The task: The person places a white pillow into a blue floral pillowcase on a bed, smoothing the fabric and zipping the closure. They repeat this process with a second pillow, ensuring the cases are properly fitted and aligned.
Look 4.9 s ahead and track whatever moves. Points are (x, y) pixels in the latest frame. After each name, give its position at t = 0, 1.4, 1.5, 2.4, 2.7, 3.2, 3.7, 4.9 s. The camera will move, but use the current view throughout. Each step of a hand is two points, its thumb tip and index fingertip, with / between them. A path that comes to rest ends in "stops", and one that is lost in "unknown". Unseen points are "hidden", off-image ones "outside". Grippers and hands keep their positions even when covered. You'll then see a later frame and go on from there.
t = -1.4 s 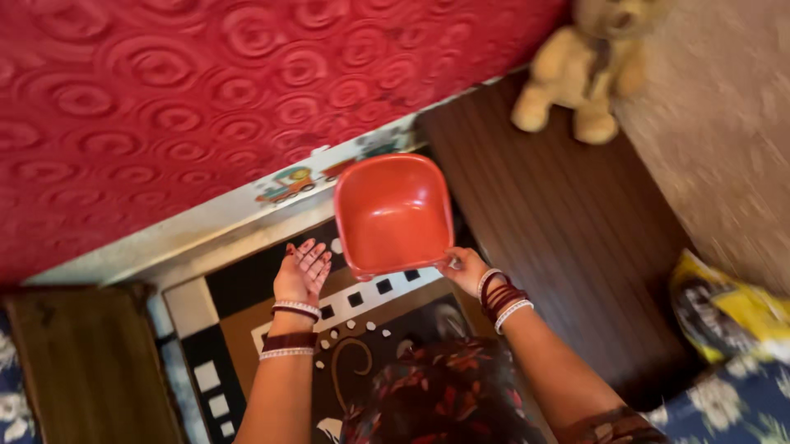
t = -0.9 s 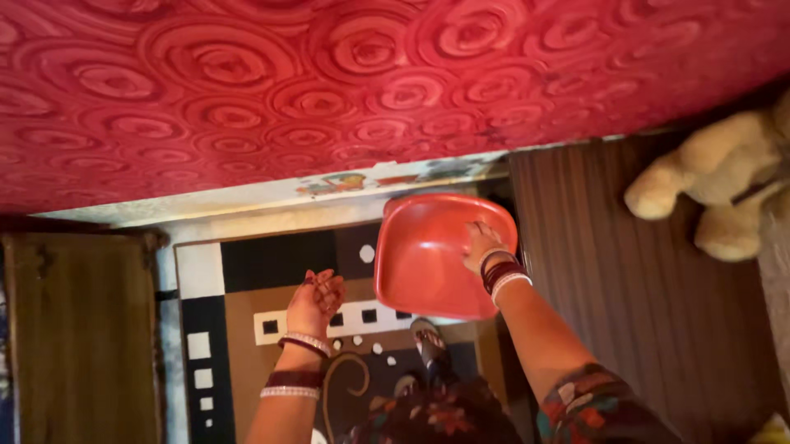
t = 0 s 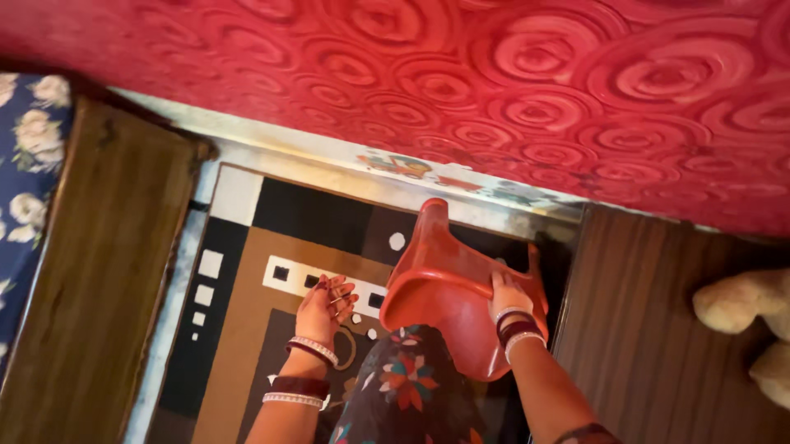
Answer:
red plastic stool: (454, 296) outside outside outside outside outside outside outside
left hand: (321, 280)/(340, 279) outside outside outside outside outside outside outside
right hand: (490, 298)/(494, 273) outside outside unknown

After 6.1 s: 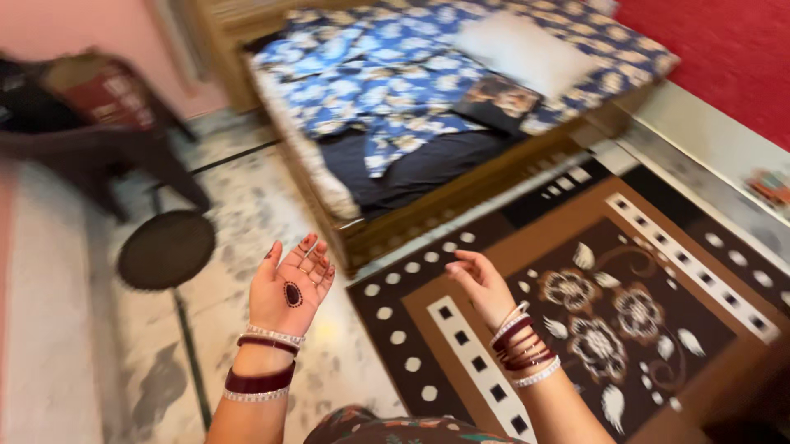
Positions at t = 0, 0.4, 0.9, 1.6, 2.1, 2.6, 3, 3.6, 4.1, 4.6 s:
white striped pillow: (525, 52) (525, 52) (525, 52) (525, 52) (525, 52) (525, 52) (524, 73) (537, 24) (494, 2) (492, 25)
left hand: (277, 242)/(312, 237) (428, 157)/(446, 164) (520, 78)/(530, 84) (536, 47)/(546, 49) (516, 43)/(524, 42) (495, 57)/(501, 55) (486, 57)/(491, 55) (471, 88)/(473, 84) (442, 120)/(445, 117) (435, 133)/(436, 134)
right hand: (455, 272)/(455, 256) (544, 225)/(534, 221) (610, 135)/(604, 136) (641, 46)/(632, 49) (615, 24)/(607, 31) (573, 33)/(569, 40) (546, 62)/(548, 66) (531, 15)/(531, 18) outside (488, 42)/(483, 46)

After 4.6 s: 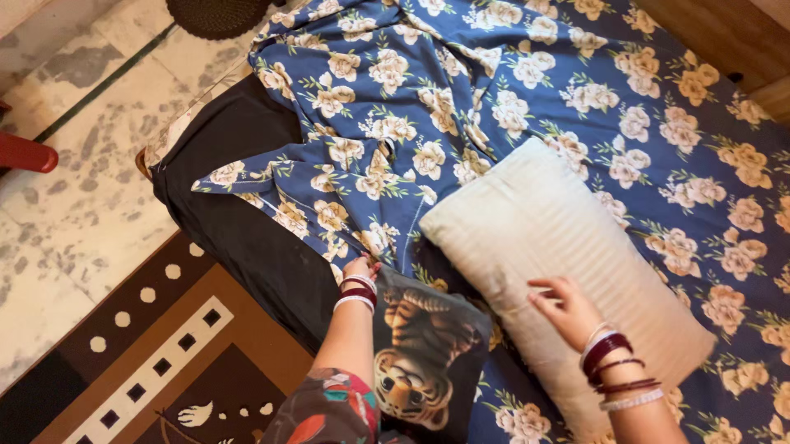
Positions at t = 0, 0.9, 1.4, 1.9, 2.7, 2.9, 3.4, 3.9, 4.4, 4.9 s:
blue floral pillowcase: (318, 197) (382, 236) (465, 358) (330, 399) (143, 359) (138, 350) (212, 240) (375, 155) (275, 80) (332, 63)
left hand: (365, 250)/(370, 252) (451, 216)/(464, 218) (318, 304)/(345, 298) outside/(59, 396) (14, 349)/(2, 334) (19, 332)/(14, 319) (174, 248)/(183, 237) (197, 96)/(194, 82) outside outside
right hand: (532, 298)/(531, 287) (464, 293)/(521, 241) (451, 423)/(425, 413) outside outside outside outside (505, 39)/(517, 19) (384, 210)/(385, 201) (450, 151)/(453, 147)

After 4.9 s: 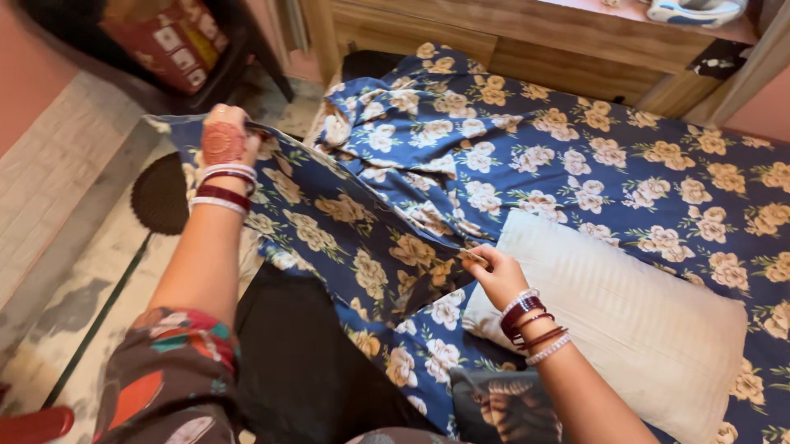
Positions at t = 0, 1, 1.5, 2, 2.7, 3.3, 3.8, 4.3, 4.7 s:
white striped pillow: (611, 321) (611, 321) (583, 302) (536, 301) (544, 271) (547, 252) (565, 257) (557, 271) (554, 258)
blue floral pillowcase: (333, 228) (375, 197) (375, 194) (389, 175) (388, 189) (396, 172) (420, 160) (406, 162) (396, 159)
left hand: (260, 133)/(246, 120) (418, 253)/(423, 246) (412, 257)/(416, 242) (422, 232)/(421, 230) (394, 272)/(386, 262) (411, 240)/(410, 231) (494, 244)/(491, 216) (471, 235)/(465, 206) (470, 171)/(474, 158)
right hand: (466, 264)/(465, 259) (534, 262)/(567, 227) (528, 249)/(537, 251) (463, 255)/(465, 258) (478, 243)/(486, 228) (460, 246)/(446, 231) (467, 230)/(468, 214) (529, 208)/(563, 196) (502, 221)/(524, 203)

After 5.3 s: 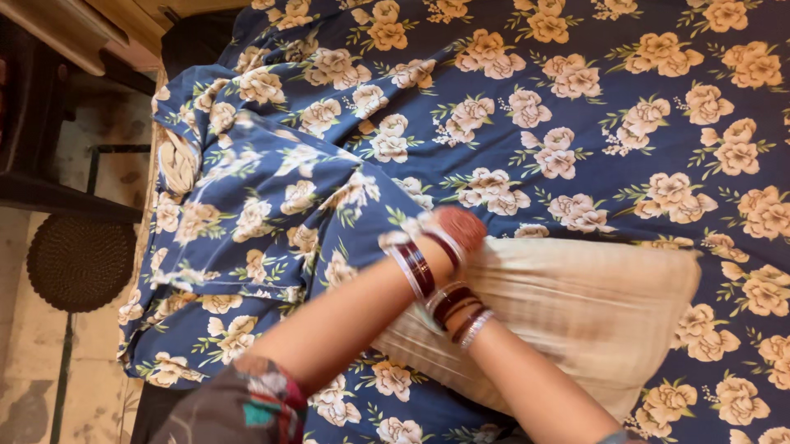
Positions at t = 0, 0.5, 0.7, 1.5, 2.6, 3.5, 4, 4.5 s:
white striped pillow: (549, 314) (527, 307) (513, 308) (415, 325) (381, 354) (326, 391) outside outside
blue floral pillowcase: (284, 216) (324, 218) (337, 220) (288, 134) (313, 218) (258, 233) (199, 304) (204, 329)
left hand: (471, 229)/(465, 232) (376, 270)/(358, 250) (349, 310)/(345, 321) (392, 209)/(389, 207) (327, 399)/(318, 395) (323, 285)/(321, 280) (288, 441)/(290, 427) outside
right hand: (411, 263)/(416, 245) (427, 283)/(438, 254) (437, 366)/(419, 326) (405, 293)/(400, 253) (417, 325)/(457, 283) (289, 405)/(285, 357) (298, 341)/(301, 323) (255, 436)/(261, 408)

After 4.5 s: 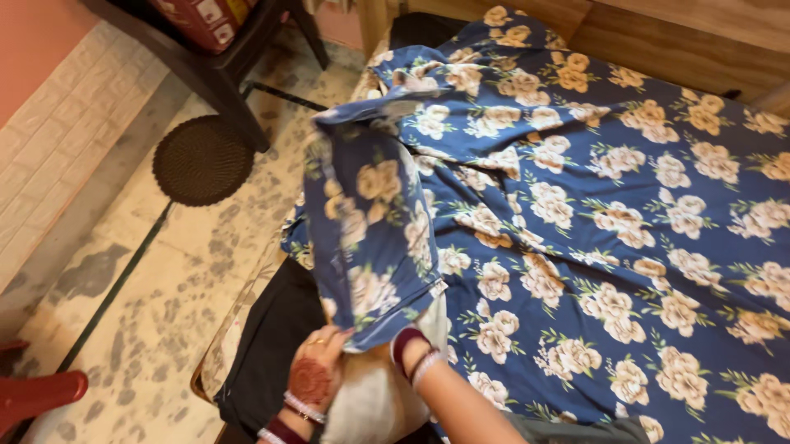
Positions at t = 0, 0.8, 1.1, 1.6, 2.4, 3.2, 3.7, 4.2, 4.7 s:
white striped pillow: (377, 364) (382, 384) (360, 371) (359, 394) (389, 400) (458, 395) (511, 380) (491, 382) (494, 353)
blue floral pillowcase: (370, 222) (344, 243) (314, 231) (302, 243) (362, 248) (416, 214) (478, 218) (486, 205) (505, 178)
left hand: (340, 349)/(351, 328) (338, 367)/(344, 359) (329, 318)/(305, 289) (364, 331)/(368, 317) (341, 374)/(338, 330) (457, 328)/(455, 319) (532, 356)/(524, 351) (513, 323)/(510, 319) (497, 248)/(507, 236)
right hand: (361, 329)/(367, 311) (418, 331)/(428, 327) (376, 313)/(382, 300) (353, 336)/(370, 304) (441, 345)/(460, 350) (439, 403)/(458, 366) (479, 354)/(478, 328) (459, 311)/(460, 299) (480, 281)/(483, 263)

